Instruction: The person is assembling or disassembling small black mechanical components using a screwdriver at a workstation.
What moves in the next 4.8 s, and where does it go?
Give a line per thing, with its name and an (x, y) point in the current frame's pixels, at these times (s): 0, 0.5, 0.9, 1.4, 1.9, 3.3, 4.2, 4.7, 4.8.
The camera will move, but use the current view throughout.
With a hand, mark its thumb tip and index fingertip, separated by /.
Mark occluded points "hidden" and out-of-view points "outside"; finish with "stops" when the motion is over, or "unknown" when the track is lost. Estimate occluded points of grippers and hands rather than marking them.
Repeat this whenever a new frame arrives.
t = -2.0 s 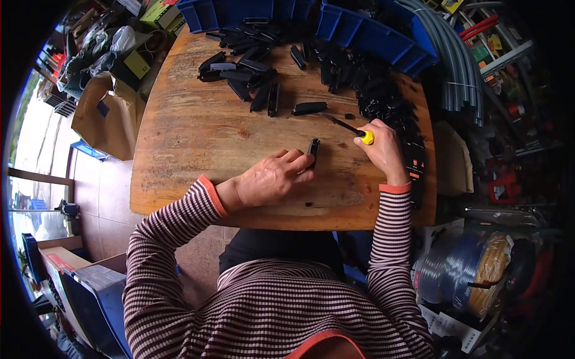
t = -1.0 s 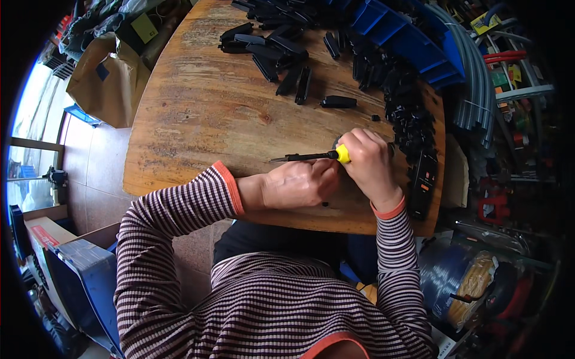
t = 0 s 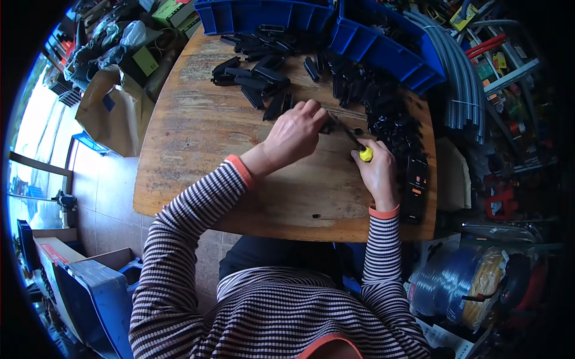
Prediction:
yellow-handled screwdriver: (364, 152) (363, 155) (360, 158) (334, 160) (310, 169) (374, 134) (357, 148) (333, 159) (330, 161)
black oblong plastic casing: (325, 127) (318, 172) (300, 198) stops
black oblong plastic casing: (317, 135) (314, 149) (318, 161) (322, 163) (321, 161) hidden hidden hidden hidden
black oblong plastic casing: (287, 103) (287, 103) (287, 103) (287, 103) (287, 103) (322, 157) (327, 163) (328, 156) (326, 155)
left hand: (315, 137)/(323, 122) (304, 170)/(314, 156) (300, 198)/(316, 179) (298, 197)/(311, 184) (293, 201)/(302, 191) (301, 169)/(310, 159) (306, 177)/(320, 169) (306, 193)/(318, 185) (305, 192)/(317, 184)
right hand: (356, 155)/(359, 145) (357, 159)/(361, 150) (353, 164)/(358, 156) (324, 162)/(328, 157) (315, 163)/(317, 159) (360, 135)/(369, 132) (344, 144)/(349, 139) (331, 154)/(328, 149) (329, 155)/(326, 150)

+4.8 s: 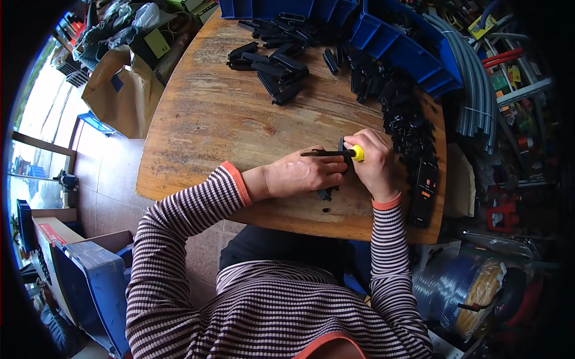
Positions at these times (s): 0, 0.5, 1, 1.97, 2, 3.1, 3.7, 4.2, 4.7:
yellow-handled screwdriver: (354, 153) (379, 119) (416, 149) (410, 156) (408, 155) (412, 122) (404, 130) (394, 128) (394, 132)
black oblong plastic casing: (324, 193) (324, 193) (416, 96) hidden hidden hidden hidden hidden hidden
black oblong plastic casing: (343, 148) (350, 150) (369, 87) hidden hidden hidden hidden hidden hidden
black oblong plastic casing: (287, 93) (287, 93) (287, 93) (313, 108) (319, 116) (346, 145) (330, 132) (311, 129) (334, 153)
black oblong plastic casing: (269, 83) (269, 83) (269, 83) (269, 83) (269, 83) (269, 83) (269, 83) (308, 114) (325, 136)
left hand: (326, 183)/(339, 175) (336, 184)/(347, 177) (391, 95)/(397, 85) (320, 119)/(328, 110) (323, 125)/(333, 116) (325, 175)/(343, 163) (324, 136)/(334, 124) (314, 129)/(311, 116) (330, 143)/(344, 139)
right hand: (353, 147)/(351, 141) (365, 112)/(364, 110) (411, 151)/(417, 147) (398, 152)/(406, 148) (394, 149)/(402, 146) (367, 113)/(370, 113) (393, 130)/(402, 129) (385, 131)/(393, 124) (387, 134)/(392, 124)

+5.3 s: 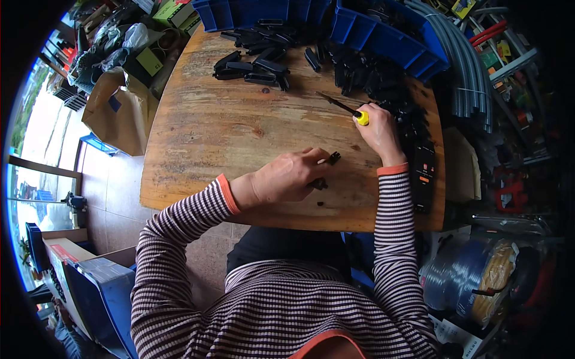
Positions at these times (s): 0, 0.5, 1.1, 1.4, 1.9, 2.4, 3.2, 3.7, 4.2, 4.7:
yellow-handled screwdriver: (360, 117) (344, 163) (332, 171) (329, 172) (388, 128) (387, 148) (379, 144) (347, 151) (307, 150) (325, 122)
black oblong plastic casing: (283, 82) (283, 82) (283, 82) (283, 82) (283, 82) (279, 79) (333, 166) (319, 151) (313, 150) (314, 154)
left hand: (314, 183)/(333, 165) (309, 189)/(324, 171) (307, 200)/(316, 187) (306, 197)/(316, 184) (319, 190)/(331, 174) (263, 84)/(269, 72) (327, 158)/(337, 160) (302, 185)/(315, 178) (287, 181)/(294, 175) (285, 184)/(294, 176)
right hand: (354, 122)/(356, 114) (334, 155)/(336, 150) (329, 161)/(327, 154) (326, 162)/(324, 154) (361, 119)/(360, 115) (379, 151)/(385, 142) (375, 148)/(380, 143) (339, 150)/(343, 140) (305, 147)/(301, 139) (304, 132)/(307, 128)

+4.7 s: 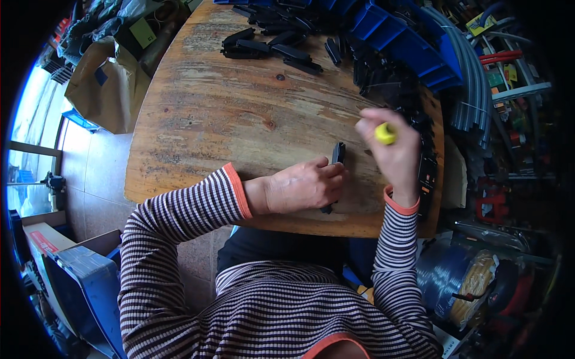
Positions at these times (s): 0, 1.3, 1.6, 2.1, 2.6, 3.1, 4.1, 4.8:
yellow-handled screwdriver: (385, 133) (421, 116) (449, 134) (429, 138) (389, 153) (440, 126) (427, 120) (413, 128)
black oblong plastic casing: (291, 52) hidden hidden (366, 164) (363, 143) (370, 143) hidden hidden
black oblong plastic casing: (303, 66) (303, 66) (303, 66) (303, 66) (303, 66) (303, 66) (328, 134) (338, 142)
left hand: (323, 193)/(333, 185) (368, 50)/(381, 50) (359, 78)/(374, 72) (390, 176)/(408, 172) (365, 178)/(383, 172) (373, 180)/(394, 172) (358, 164)/(377, 155) (355, 186)/(374, 177)
right hand: (360, 139)/(363, 135) (423, 121)/(427, 118) (439, 125)/(442, 124) (416, 132)/(422, 129) (391, 147)/(395, 141) (430, 112)/(426, 115) (417, 120)/(419, 114) (400, 132)/(408, 126)

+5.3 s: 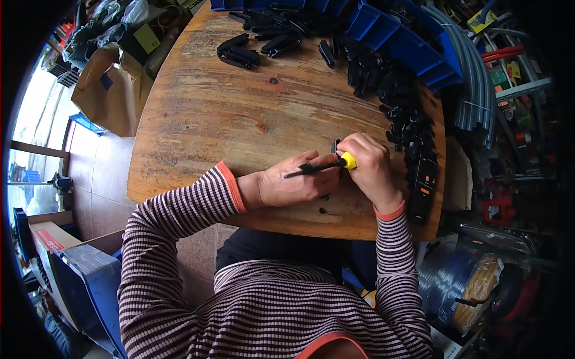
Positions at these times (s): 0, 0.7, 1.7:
yellow-handled screwdriver: (345, 162) (408, 135) (387, 131)
black oblong plastic casing: (243, 55) (243, 55) (329, 138)
left hand: (316, 186)/(332, 176) (327, 156)/(342, 151) (323, 152)/(318, 131)
right hand: (345, 149)/(345, 145) (401, 133)/(408, 129) (374, 128)/(376, 125)

